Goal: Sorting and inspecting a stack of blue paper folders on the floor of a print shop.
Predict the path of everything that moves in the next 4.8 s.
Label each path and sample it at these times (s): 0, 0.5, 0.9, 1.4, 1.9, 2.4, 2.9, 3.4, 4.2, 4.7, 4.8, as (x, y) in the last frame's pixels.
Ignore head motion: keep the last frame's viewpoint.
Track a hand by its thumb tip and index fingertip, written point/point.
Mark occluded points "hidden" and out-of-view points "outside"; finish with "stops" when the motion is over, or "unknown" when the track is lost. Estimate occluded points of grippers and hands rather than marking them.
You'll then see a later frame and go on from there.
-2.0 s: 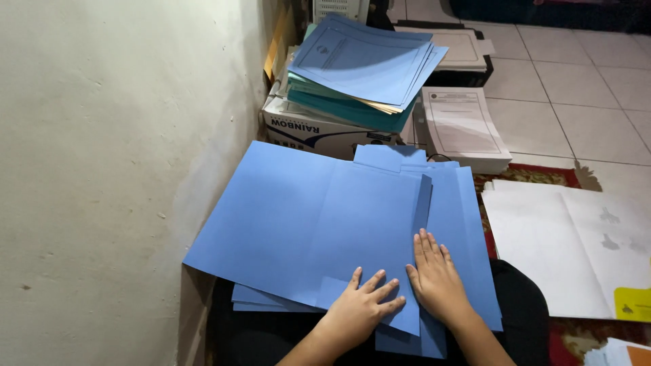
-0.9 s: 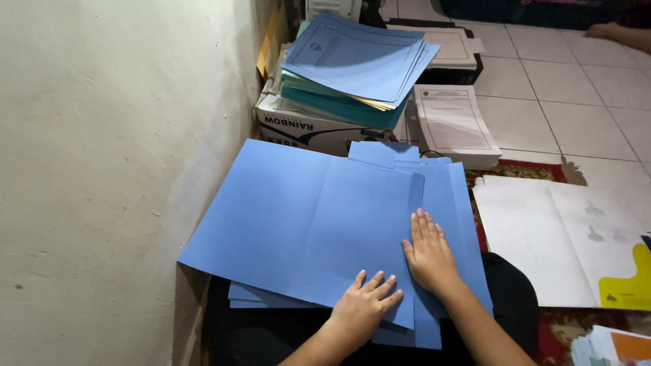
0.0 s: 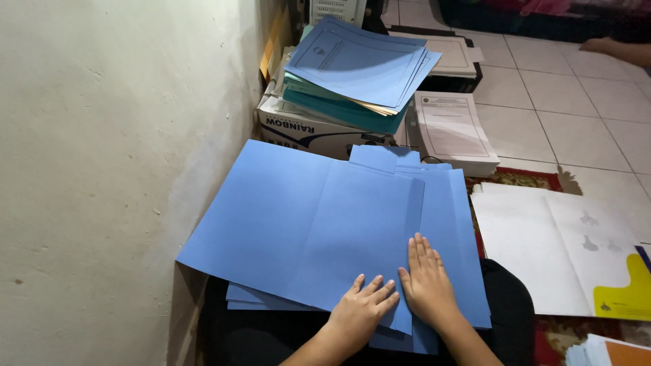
blue paper folder: (314, 232) (315, 232) (316, 231) (381, 267) (371, 219) (365, 234) (363, 235) stops
left hand: (376, 312)/(397, 294) (379, 312)/(399, 295) (378, 310)/(399, 297) (348, 360)/(373, 341) (285, 217)/(284, 205) (313, 224)/(311, 207) (351, 226)/(341, 201) (340, 223)/(339, 206) (343, 221)/(335, 199) stops
right hand: (399, 267)/(411, 237) (406, 201)/(418, 180) (414, 248)/(419, 223) (467, 234)/(467, 230) (461, 230)/(466, 215) (427, 244)/(434, 229) (401, 233)/(413, 214) (382, 199)/(396, 179) (396, 206)/(409, 184) (349, 206)/(352, 183) (367, 195)/(378, 174)

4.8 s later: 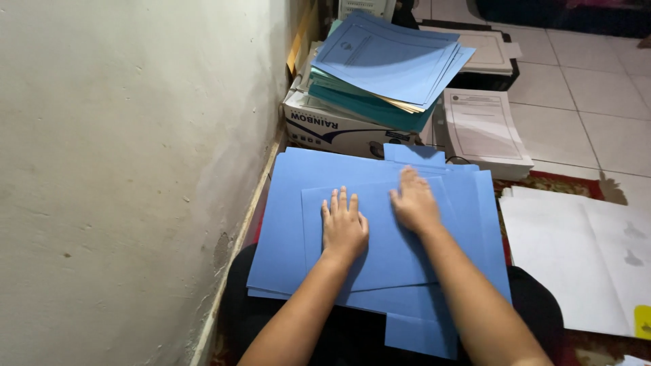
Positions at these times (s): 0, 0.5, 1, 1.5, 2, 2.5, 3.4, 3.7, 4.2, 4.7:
left hand: (359, 216)/(355, 196) (374, 240)/(370, 217) (331, 213)/(324, 193) (379, 213)/(373, 192) (369, 205)/(351, 184) (370, 204)/(350, 183) (351, 224)/(332, 202) (353, 252)/(333, 225) (376, 210)/(358, 187) (353, 249)/(331, 221)
right hand: (389, 193)/(401, 172) (423, 225)/(442, 205) (425, 223)/(442, 204) (381, 212)/(391, 190) (423, 212)/(442, 194) (401, 200)/(424, 182) (431, 232)/(449, 211) (435, 246)/(453, 225) (381, 206)/(394, 183) (425, 236)/(447, 214)

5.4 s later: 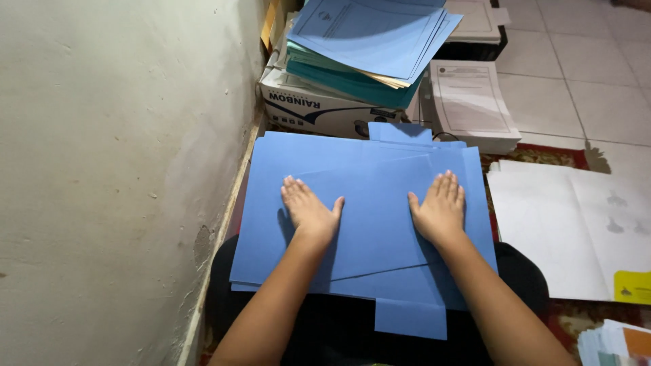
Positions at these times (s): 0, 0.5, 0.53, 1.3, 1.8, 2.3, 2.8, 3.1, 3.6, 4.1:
blue paper folder: (368, 217) (368, 221) (368, 221) (366, 221) (373, 219) (419, 197) (362, 228) (378, 190) (390, 76) outside
left hand: (342, 199)/(300, 183) (354, 195)/(330, 172) (351, 197)/(327, 173) (346, 263)/(335, 229) (374, 289)/(358, 242) (332, 245)/(340, 232) (352, 255)/(350, 274) (323, 221)/(331, 217) (368, 172)/(365, 175) (381, 176)/(375, 184)
right hand: (408, 196)/(439, 179) (383, 188)/(400, 165) (388, 189)/(406, 167) (436, 244)/(460, 217) (466, 233)/(466, 213) (506, 275)/(455, 246) (414, 275)/(421, 254) (436, 261)/(455, 249) (447, 148)/(449, 142) (449, 32)/(455, 38)

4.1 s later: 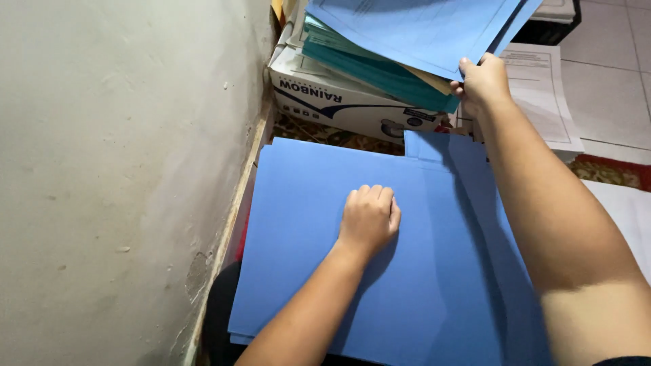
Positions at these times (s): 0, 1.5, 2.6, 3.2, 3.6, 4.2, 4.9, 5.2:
blue paper folder: (422, 20) (386, 63) stops
blue paper folder: (392, 254) (392, 254) (392, 254) (375, 257) (373, 253) (370, 246) stops
left hand: (389, 202)/(384, 210) (376, 321)/(379, 286) (377, 322)/(381, 288) (377, 321)/(381, 287) (401, 330)/(402, 322) (394, 302)/(390, 295) (381, 296)/(388, 288) (389, 299)/(389, 294)
right hand: (465, 57)/(471, 64) outside/(418, 355) outside/(416, 363) outside/(425, 361) (454, 328)/(449, 322) (411, 305)/(414, 277) (389, 303)/(394, 271) (412, 299)/(427, 269)

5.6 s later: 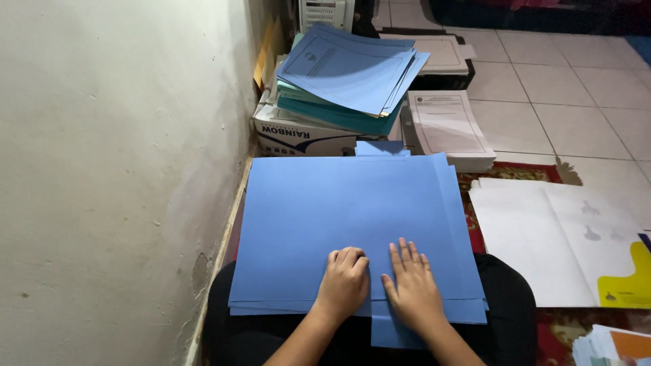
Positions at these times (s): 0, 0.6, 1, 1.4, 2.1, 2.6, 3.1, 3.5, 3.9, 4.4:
blue paper folder: (351, 226) (352, 225) (350, 226) (351, 226) (352, 226) (352, 226) (352, 225) (346, 219) (313, 215) (299, 232)
left hand: (363, 268)/(367, 264) (363, 268)/(367, 264) (362, 268)/(365, 265) (362, 267)/(365, 263) (389, 308)/(386, 273) (389, 301)/(385, 275) (390, 298)/(382, 283) (408, 295)/(410, 286) (403, 309)/(408, 301) (343, 302)/(351, 268)
right hand: (382, 275)/(391, 243) (381, 271)/(394, 240) (370, 268)/(377, 237) (380, 268)/(391, 238) (397, 270)/(412, 241) (396, 272)/(411, 243) (399, 305)/(396, 267) (420, 283)/(408, 263) (378, 288)/(367, 263) (353, 308)/(350, 276)

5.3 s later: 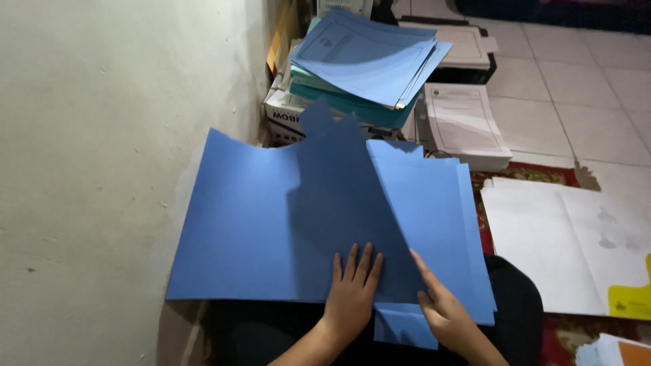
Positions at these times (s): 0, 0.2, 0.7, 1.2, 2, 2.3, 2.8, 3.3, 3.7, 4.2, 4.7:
blue paper folder: (300, 224) (327, 223) (315, 224) (315, 222) (315, 226) (317, 227) (315, 228) (314, 228) (311, 228) (313, 227) (391, 252)
left hand: (369, 287)/(382, 257) (368, 297)/(391, 271) (372, 300)/(397, 284) (388, 308)/(405, 288) (381, 315)/(402, 291) (386, 311)/(402, 290) (393, 305)/(404, 287) (386, 316)/(405, 289) (381, 315)/(403, 288) (390, 305)/(405, 287) outside/(423, 345)
right hand: (417, 292)/(413, 252) (431, 303)/(432, 264) (412, 287)/(407, 258) (409, 271)/(411, 240) (403, 273)/(412, 242) (405, 246)/(412, 218) (404, 242)/(413, 215) (408, 197)/(417, 175) (406, 242)/(415, 215) (407, 188)/(420, 169) (474, 214)/(481, 210)

